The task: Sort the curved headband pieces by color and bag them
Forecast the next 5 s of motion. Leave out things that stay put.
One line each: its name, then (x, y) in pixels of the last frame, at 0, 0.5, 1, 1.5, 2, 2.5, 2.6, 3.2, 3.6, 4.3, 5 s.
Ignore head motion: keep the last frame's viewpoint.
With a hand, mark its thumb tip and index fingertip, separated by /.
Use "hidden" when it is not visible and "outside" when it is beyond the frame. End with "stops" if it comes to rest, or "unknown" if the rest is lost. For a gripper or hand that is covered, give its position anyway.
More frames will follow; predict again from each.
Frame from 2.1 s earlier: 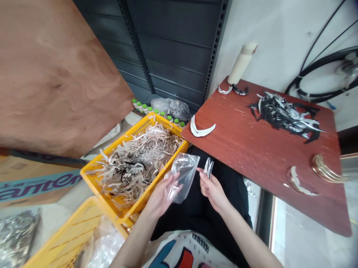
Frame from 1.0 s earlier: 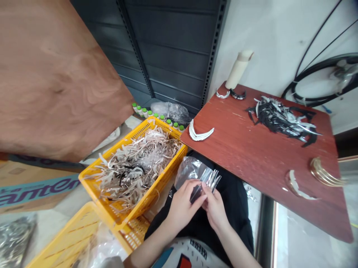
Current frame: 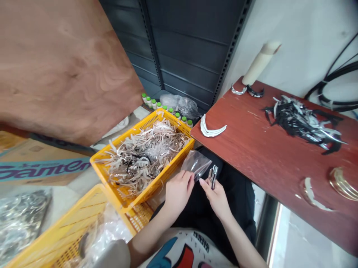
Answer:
clear zip bag: (196, 165) (199, 164) (200, 164) (198, 164) (194, 158) (201, 166) (199, 166) (192, 168) (193, 178) (192, 176) (193, 175)
bunch of shiny dark headband pieces: (213, 176) (213, 179) (209, 181) (203, 178) (203, 180) (209, 177) (205, 175) (192, 168) (184, 164) stops
crumpled bundle of clear plastic bags: (156, 151) (156, 151) (156, 151) (156, 151) (156, 151) (156, 151) (156, 151) (156, 151) (162, 143) (134, 138) (132, 146)
left hand: (193, 178)/(193, 180) (198, 179)/(199, 180) (197, 175)/(199, 177) (192, 171)/(195, 168) (199, 176)/(201, 175) (206, 184)/(208, 183) (205, 184)/(207, 184) (193, 178)/(194, 180) (163, 150)/(158, 146) (128, 140)/(127, 140) (143, 153)/(143, 154)
right hand: (202, 181)/(204, 188) (202, 182)/(200, 176) (203, 187)/(200, 181) (201, 186)/(199, 189) (198, 188)/(199, 192) (208, 178)/(207, 181) (206, 178)/(203, 176) (205, 172)/(216, 163) (206, 174)/(204, 173) stops

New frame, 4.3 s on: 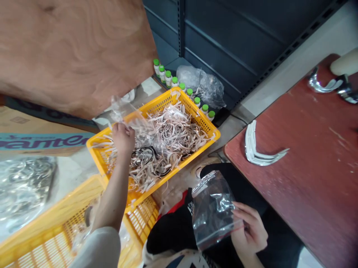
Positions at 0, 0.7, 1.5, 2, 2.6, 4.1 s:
crumpled bundle of clear plastic bags: (139, 127) (136, 134) (125, 136) (125, 136) (125, 135) (118, 143)
left hand: (131, 128)/(129, 128) (149, 145)/(149, 145) (180, 143)/(171, 142) (167, 143)/(164, 144) (131, 148)/(125, 142) (152, 159)/(159, 149)

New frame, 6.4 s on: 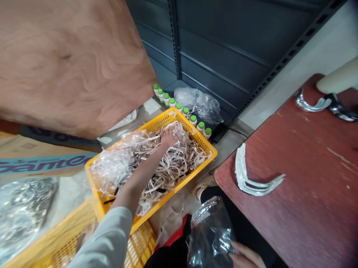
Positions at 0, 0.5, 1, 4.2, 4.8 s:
clear zip bag: hidden hidden (211, 253) (212, 249) (211, 246)
crumpled bundle of clear plastic bags: (114, 165) (114, 165) (118, 167) (90, 190) (123, 181)
small clear plastic bag: (176, 131) (146, 137) (121, 156) hidden hidden
left hand: (178, 138)/(175, 133) (143, 139)/(143, 139) (119, 167)/(115, 166) (83, 174)/(89, 177) (185, 223)/(184, 213)

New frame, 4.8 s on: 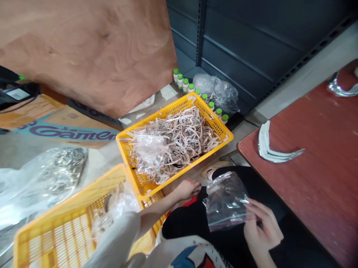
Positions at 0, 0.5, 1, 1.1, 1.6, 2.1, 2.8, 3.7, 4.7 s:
clear zip bag: (227, 201) (230, 201) (228, 199) (227, 198) (228, 204) outside hidden outside outside
bunch of shiny dark headband pieces: (219, 181) (222, 180) (220, 178) (221, 177) (226, 182) hidden hidden hidden outside
pale curved headband piece: hidden hidden (197, 177) (199, 174) (224, 166) hidden hidden hidden hidden
right hand: (249, 209)/(246, 206) (251, 210)/(248, 206) (249, 209)/(247, 204) (249, 209)/(245, 204) (252, 210)/(245, 206) outside unknown

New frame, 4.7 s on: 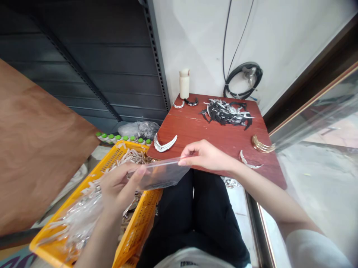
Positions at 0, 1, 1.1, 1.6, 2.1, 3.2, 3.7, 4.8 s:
clear zip bag: (161, 174) hidden hidden outside outside hidden hidden hidden
right hand: (180, 164)/(182, 163) (172, 192)/(174, 192) (167, 193)/(169, 194) (153, 207)/(155, 209) (156, 209)/(158, 209) (242, 124)/(249, 119) (234, 120)/(242, 115) (238, 113)/(240, 114)

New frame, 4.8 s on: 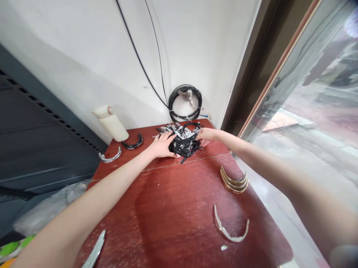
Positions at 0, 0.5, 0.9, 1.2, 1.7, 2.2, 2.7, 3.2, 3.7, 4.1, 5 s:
black curved headband piece: hidden hidden hidden hidden hidden (201, 127) (197, 119) (172, 212) outside stops
left hand: (179, 157)/(176, 135) (180, 128)/(181, 124) (182, 128)/(180, 129) (178, 131)/(177, 128) (177, 156)/(176, 135) (190, 152)/(189, 135) (179, 141)/(177, 129) (178, 223)/(174, 220) outside (171, 169)/(173, 151) (187, 153)/(186, 137)
right hand: (195, 142)/(199, 142) (190, 126)/(190, 122) (196, 127)/(194, 128) (204, 129)/(198, 125) (201, 139)/(198, 128) (203, 129)/(204, 130) (207, 125)/(206, 126) (187, 217)/(182, 217) (193, 163)/(191, 155) (192, 154)/(191, 137) (198, 133)/(199, 130)

